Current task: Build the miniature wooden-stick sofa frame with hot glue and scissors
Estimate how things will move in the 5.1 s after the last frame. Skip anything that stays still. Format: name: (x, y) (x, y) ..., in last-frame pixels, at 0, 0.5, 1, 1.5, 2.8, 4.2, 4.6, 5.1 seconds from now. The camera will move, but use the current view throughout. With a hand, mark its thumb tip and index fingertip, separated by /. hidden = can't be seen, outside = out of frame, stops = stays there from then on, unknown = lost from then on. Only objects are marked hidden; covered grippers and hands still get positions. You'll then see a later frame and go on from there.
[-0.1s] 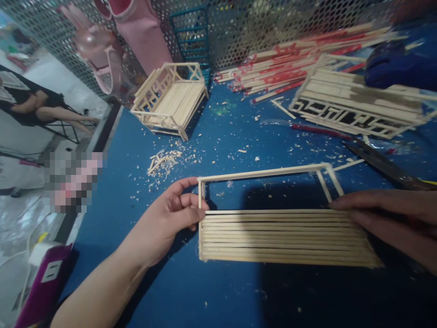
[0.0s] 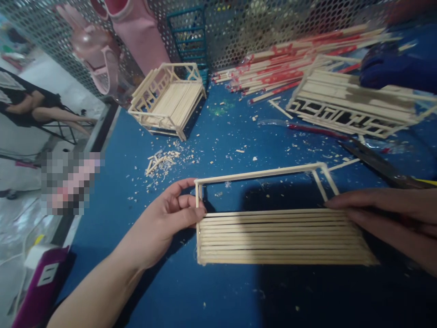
wooden-stick sofa frame: (274, 219) (251, 219) (247, 213) (294, 249) stops
single wooden stick: (266, 212) (265, 208) (259, 207) (333, 237) hidden hidden hidden hidden
scissors with red and yellow handles: (396, 176) (396, 176) (396, 176) (396, 176) hidden outside outside outside
left hand: (209, 207)/(201, 184) (218, 209)/(193, 170) (218, 206)/(191, 167) (201, 208)/(178, 157) unknown
right hand: (345, 211)/(325, 208) (377, 197)/(364, 204) (351, 195)/(338, 202) unknown

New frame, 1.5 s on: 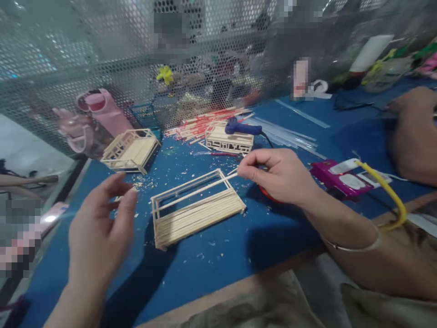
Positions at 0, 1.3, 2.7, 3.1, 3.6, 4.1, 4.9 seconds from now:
single wooden stick: (195, 192) (244, 212) hidden hidden hidden hidden (249, 230)
scissors with red and yellow handles: (266, 190) hidden (280, 234) (277, 233) (278, 233) (277, 231) (290, 207)
left hand: (144, 193)/(135, 177) (253, 212)/(254, 236) (251, 225)/(256, 256) (253, 228)/(261, 247) (252, 226)/(262, 245) (255, 227)/(262, 240) (251, 236)/(261, 247)

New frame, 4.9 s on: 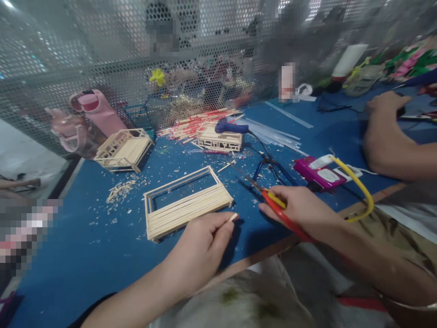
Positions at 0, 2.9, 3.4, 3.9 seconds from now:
wooden-stick sofa frame: (186, 202) (183, 207) (183, 208) (170, 182)
single wooden stick: (232, 219) (184, 204) (184, 205) (176, 189)
scissors with red and yellow handles: (272, 200) (258, 195) stops
right hand: (261, 207)/(267, 211) (216, 182)/(224, 191) (214, 188)/(218, 191) (211, 174)/(213, 177)

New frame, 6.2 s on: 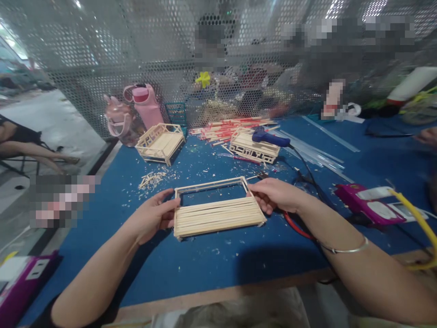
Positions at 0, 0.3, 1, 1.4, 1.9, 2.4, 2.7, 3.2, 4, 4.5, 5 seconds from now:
wooden-stick sofa frame: (217, 209) (217, 209) (217, 211) (210, 185) (211, 187) (210, 188) (209, 184) (212, 197) stops
single wooden stick: (216, 204) (216, 204) (216, 206) (211, 188) (214, 194) (213, 192) (214, 189) (213, 192) (208, 193) (208, 193) (215, 184)
left hand: (182, 202)/(175, 190) (182, 205)/(174, 189) (182, 206)/(173, 189) (178, 194)/(157, 166) (182, 202)/(165, 171) (180, 199)/(166, 174) (180, 196)/(162, 170) (180, 198)/(165, 179) (175, 196)/(170, 186) (190, 182)/(192, 180) (215, 184)/(207, 195)
right hand: (243, 187)/(252, 201) (247, 184)/(251, 193) (247, 201)/(251, 207) (247, 181)/(255, 176) (247, 187)/(250, 180) (244, 183)/(244, 188) (246, 183)/(246, 185) (243, 181)/(248, 192) (259, 150)/(264, 156) (248, 146)/(263, 132) (256, 147)/(261, 137)

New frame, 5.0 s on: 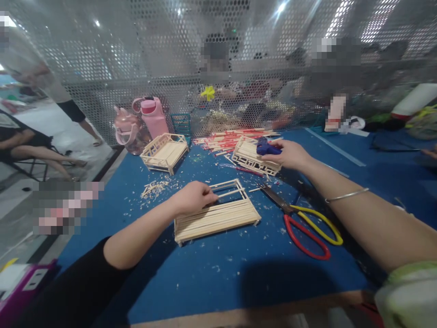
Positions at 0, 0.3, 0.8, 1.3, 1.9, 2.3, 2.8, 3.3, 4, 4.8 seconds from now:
wooden-stick sofa frame: (216, 212) (216, 212) (217, 211) (221, 216) (209, 214) (210, 208) (209, 209) (208, 208) (207, 207) (215, 206)
single wooden stick: (218, 197) (173, 172) (161, 202) (156, 215) (165, 257) (159, 246) (158, 247) (156, 245) (158, 243) (157, 228)
blue hot glue gun: (271, 149) (282, 139) (290, 179) (342, 276) (294, 233) (277, 222) (272, 218) (272, 218) (273, 217) (270, 245)
left hand: (218, 196)/(210, 207) (188, 172)/(182, 185) (183, 205)/(177, 213) (175, 220)/(177, 219) (180, 243)/(184, 241) (176, 236)/(183, 237) (177, 238)/(182, 240) (179, 238)/(180, 238) (177, 236)/(181, 238) (179, 229)/(181, 228)
right hand: (260, 158)/(265, 149) (271, 144)/(277, 143) (285, 194)/(285, 197) (334, 290)/(320, 257) (297, 249)/(286, 230) (286, 236)/(273, 216) (279, 229)/(266, 210) (280, 231)/(269, 213) (280, 228)/(269, 211) (281, 250)/(265, 274)

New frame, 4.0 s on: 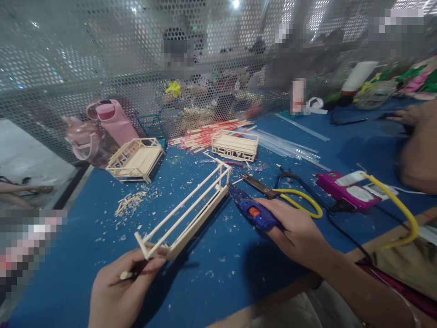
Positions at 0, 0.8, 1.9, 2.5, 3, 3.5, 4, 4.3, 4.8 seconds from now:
wooden-stick sofa frame: (188, 214) (196, 212) (198, 212) (198, 211) (190, 215) (182, 214) (190, 208) (205, 239) (213, 235)
single wooden stick: (128, 275) (128, 251) (125, 246) (125, 245) (126, 252) (125, 262) (127, 240) (126, 237) (185, 214)
blue hot glue gun: (255, 210) (256, 242) (209, 249) (207, 248) (242, 249) (241, 135) (249, 146) stops
left hand: (158, 256)/(164, 257) (158, 248)/(161, 245) (160, 250)/(158, 240) (160, 249)/(158, 240) (150, 247)/(153, 236) (142, 248)/(144, 234) (141, 235)/(147, 225) (154, 226)/(160, 235) (160, 231)/(172, 225)
right hand: (264, 220)/(252, 204) (267, 245)/(257, 273) (221, 244)/(225, 268) (220, 246)/(226, 268) (255, 256)/(249, 253) (244, 139)/(244, 137) (236, 202)/(228, 200) (254, 232)/(264, 236) (246, 208)/(239, 199)

